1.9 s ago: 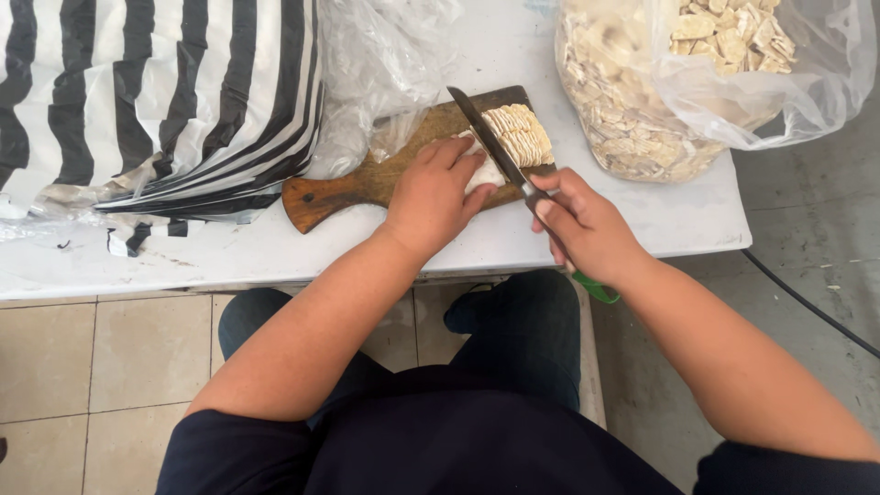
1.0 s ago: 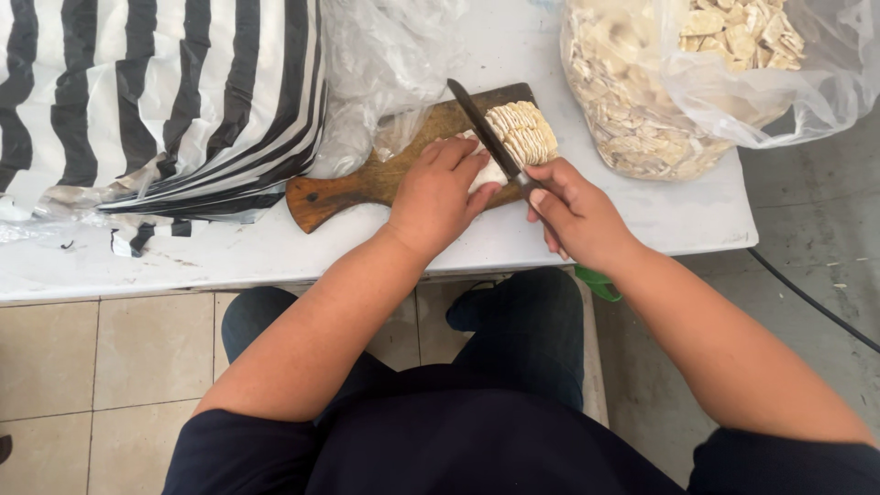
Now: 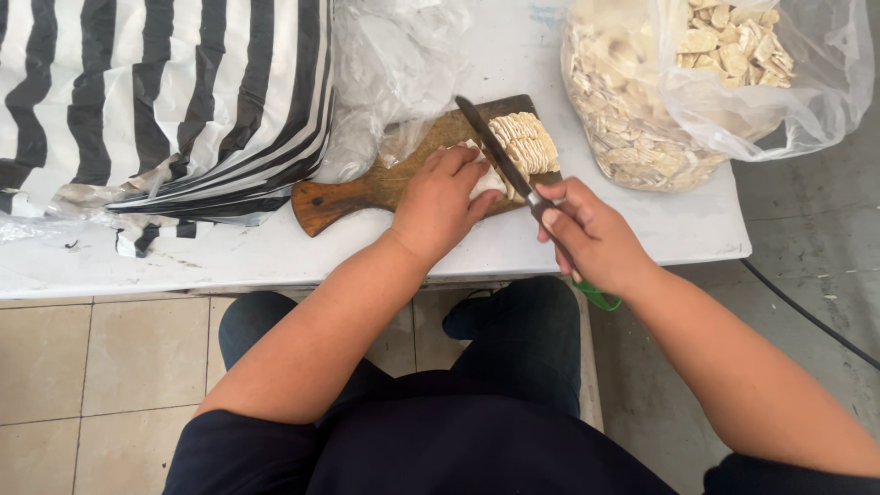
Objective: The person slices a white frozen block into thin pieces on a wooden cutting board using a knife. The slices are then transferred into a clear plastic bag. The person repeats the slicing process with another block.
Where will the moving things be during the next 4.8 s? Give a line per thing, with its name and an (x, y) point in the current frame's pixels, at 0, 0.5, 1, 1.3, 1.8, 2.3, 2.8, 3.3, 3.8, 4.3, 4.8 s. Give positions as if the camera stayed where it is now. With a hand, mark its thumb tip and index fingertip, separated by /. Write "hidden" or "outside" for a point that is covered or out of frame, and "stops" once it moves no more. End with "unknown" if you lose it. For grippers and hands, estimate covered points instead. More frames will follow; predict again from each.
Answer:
kitchen knife with dark blade: (524, 190) (508, 193) (509, 191) (516, 183) (523, 206) (503, 183) (521, 202) (504, 189) (516, 200) (499, 187) (515, 204)
right hand: (549, 219)/(536, 197) (531, 220)/(520, 203) (533, 218)/(523, 200) (538, 207)/(527, 189) (554, 238)/(540, 218) (523, 207)/(511, 189) (550, 233)/(534, 212) (523, 213)/(511, 197) (546, 232)/(532, 211) (520, 213)/(508, 194) (545, 233)/(529, 213)

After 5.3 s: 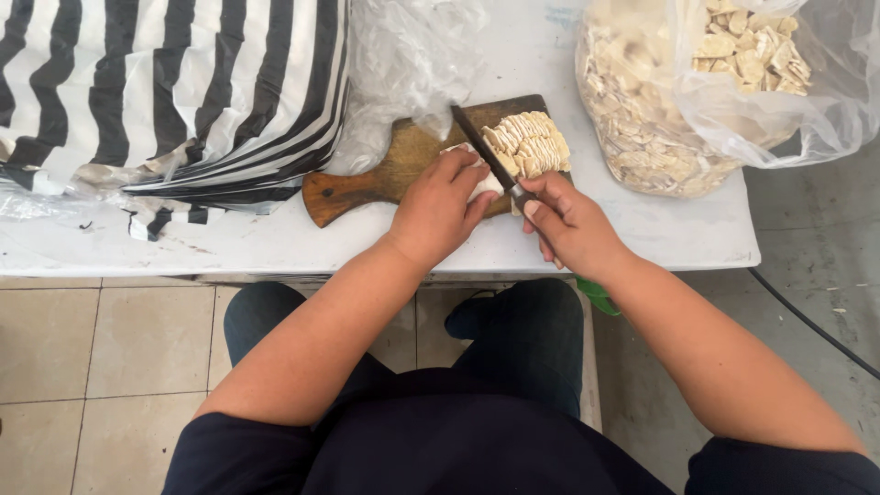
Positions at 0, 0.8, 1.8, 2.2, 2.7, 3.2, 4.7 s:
right hand: (529, 207)/(519, 189) (526, 215)/(514, 198) (523, 210)/(511, 192) (541, 228)/(528, 209) (523, 209)/(512, 190) (534, 225)/(521, 207) (529, 223)/(519, 205)

